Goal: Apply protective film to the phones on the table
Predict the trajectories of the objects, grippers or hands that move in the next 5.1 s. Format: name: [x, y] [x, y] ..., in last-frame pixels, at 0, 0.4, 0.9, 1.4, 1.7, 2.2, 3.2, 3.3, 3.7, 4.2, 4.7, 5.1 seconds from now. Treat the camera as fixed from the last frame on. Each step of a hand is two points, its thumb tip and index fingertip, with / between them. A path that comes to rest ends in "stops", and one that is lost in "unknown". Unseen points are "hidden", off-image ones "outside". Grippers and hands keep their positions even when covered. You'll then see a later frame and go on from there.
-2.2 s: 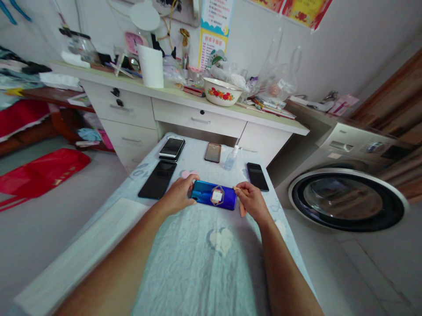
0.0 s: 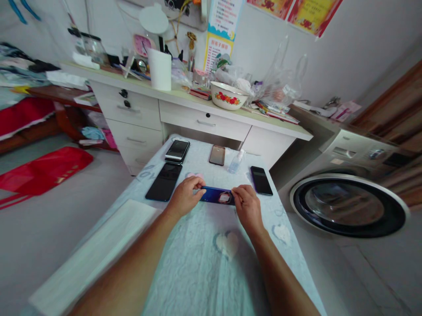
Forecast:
right hand: [236, 192]/[231, 192] [224, 191]/[218, 193] [208, 189]/[202, 193] [217, 189]/[211, 192] [208, 190]/[203, 193] [218, 190]/[213, 192] [246, 192]/[241, 194] [244, 192]/[239, 194] [229, 191]/[224, 194] [212, 190]/[207, 194] [208, 191]/[204, 194] [226, 191]/[220, 193]

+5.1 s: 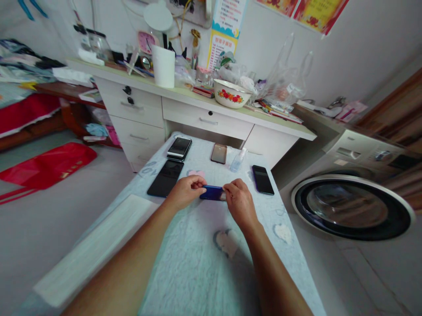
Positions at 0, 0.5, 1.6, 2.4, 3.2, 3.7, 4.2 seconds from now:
right hand: [227, 189]/[221, 190] [245, 191]/[239, 192] [227, 188]/[223, 192] [208, 186]/[205, 189] [234, 189]/[229, 192] [244, 191]/[239, 192] [246, 190]/[243, 191]

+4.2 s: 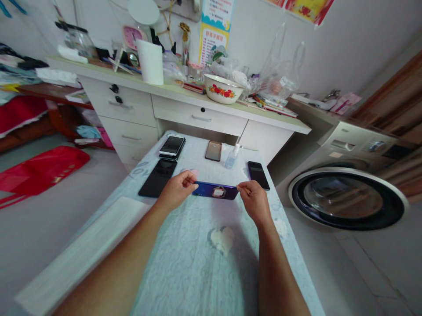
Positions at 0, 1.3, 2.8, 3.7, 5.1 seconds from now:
small orange scraper: hidden hidden [249, 217] [247, 208] [249, 208]
right hand: [240, 187]/[237, 188] [240, 197]/[236, 199] [240, 198]/[236, 200] [240, 192]/[238, 192] [241, 192]/[241, 192]

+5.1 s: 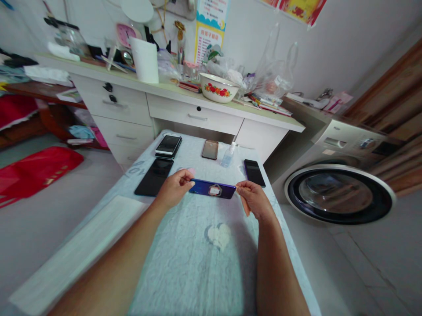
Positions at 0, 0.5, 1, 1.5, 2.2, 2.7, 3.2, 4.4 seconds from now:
blue phone with ring holder: [212, 189] [212, 188] [212, 187] [212, 187] [212, 187] [216, 181] [223, 181] [207, 185]
small orange scraper: [245, 205] [243, 203] [240, 207] [241, 202] [238, 207] [243, 200] [244, 195] hidden
left hand: [194, 184]/[192, 181] [194, 184]/[192, 181] [195, 183]/[193, 182] [195, 184]/[192, 182] [195, 184]/[192, 182] [195, 183]/[193, 180] [205, 189]/[203, 190] [206, 184]/[207, 182]
right hand: [237, 188]/[237, 189] [235, 186]/[237, 186] [234, 192]/[233, 192] [235, 185]/[235, 183] [233, 194]/[231, 198] [240, 181]/[238, 180] [248, 177]/[244, 176] [219, 183]/[212, 176]

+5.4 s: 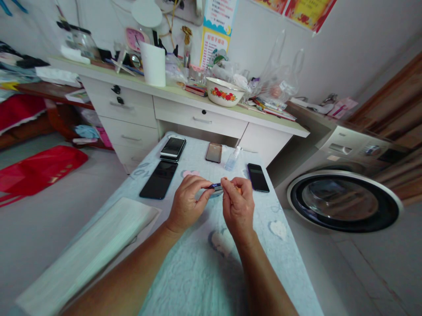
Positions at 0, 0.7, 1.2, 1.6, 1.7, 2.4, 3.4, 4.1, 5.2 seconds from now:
left hand: [212, 189]/[213, 188] [211, 189]/[212, 188] [209, 187]/[210, 187] [205, 185]/[205, 184] [206, 185]/[205, 185] [202, 182]/[202, 180] [204, 184]/[204, 183] [199, 180]/[199, 178] [204, 189]/[205, 188]
right hand: [226, 190]/[219, 180] [236, 186]/[230, 177] [232, 185]/[227, 181] [227, 187]/[223, 183] [228, 186]/[224, 182] [223, 188]/[219, 184] [228, 185]/[223, 180] [223, 190]/[220, 189] [237, 188]/[232, 186]

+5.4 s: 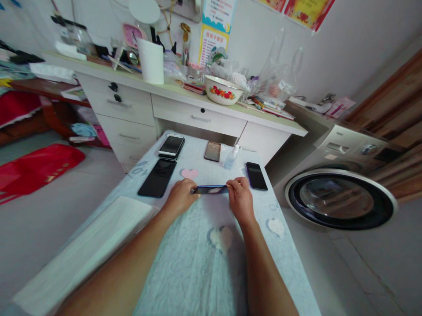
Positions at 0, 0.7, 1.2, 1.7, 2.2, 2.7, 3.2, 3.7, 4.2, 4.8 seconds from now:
right hand: [231, 186]/[225, 185] [224, 185]/[219, 182] [204, 190]/[197, 184] [207, 189]/[200, 184] [204, 191]/[196, 184] [214, 188]/[207, 184] [233, 185]/[227, 181] [215, 188]/[207, 183] [203, 192]/[195, 186] [234, 185]/[227, 181]

